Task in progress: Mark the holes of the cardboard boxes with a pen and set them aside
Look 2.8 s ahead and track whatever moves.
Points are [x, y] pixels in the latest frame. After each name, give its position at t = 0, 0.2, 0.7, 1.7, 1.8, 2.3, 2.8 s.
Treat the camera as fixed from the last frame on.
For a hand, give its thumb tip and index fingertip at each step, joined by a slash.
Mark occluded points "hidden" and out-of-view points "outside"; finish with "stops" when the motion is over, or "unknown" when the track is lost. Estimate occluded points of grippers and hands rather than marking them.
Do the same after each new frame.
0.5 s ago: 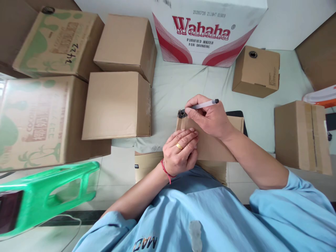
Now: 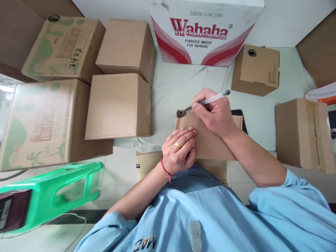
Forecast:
marker pen: [208, 101] [283, 86] [262, 130] [266, 133] [266, 133] [271, 137] hidden
black smartphone: [240, 116] [240, 116] [240, 116] [273, 130] [258, 131] [200, 127] hidden
small cardboard box with a black-marked corner: [209, 141] [208, 135] [206, 135] [217, 132] [216, 132] [229, 125] [210, 141]
left hand: [192, 144]/[200, 140] [191, 143]/[199, 140] [186, 144]/[196, 141] [200, 142]/[209, 139] [200, 142]/[209, 139] [202, 146]/[206, 144] [185, 142]/[197, 141]
right hand: [190, 102]/[194, 106] [269, 75]/[260, 74] [264, 136]/[267, 121] [248, 145]/[277, 126] [238, 148]/[266, 127] [192, 148]/[212, 124] unknown

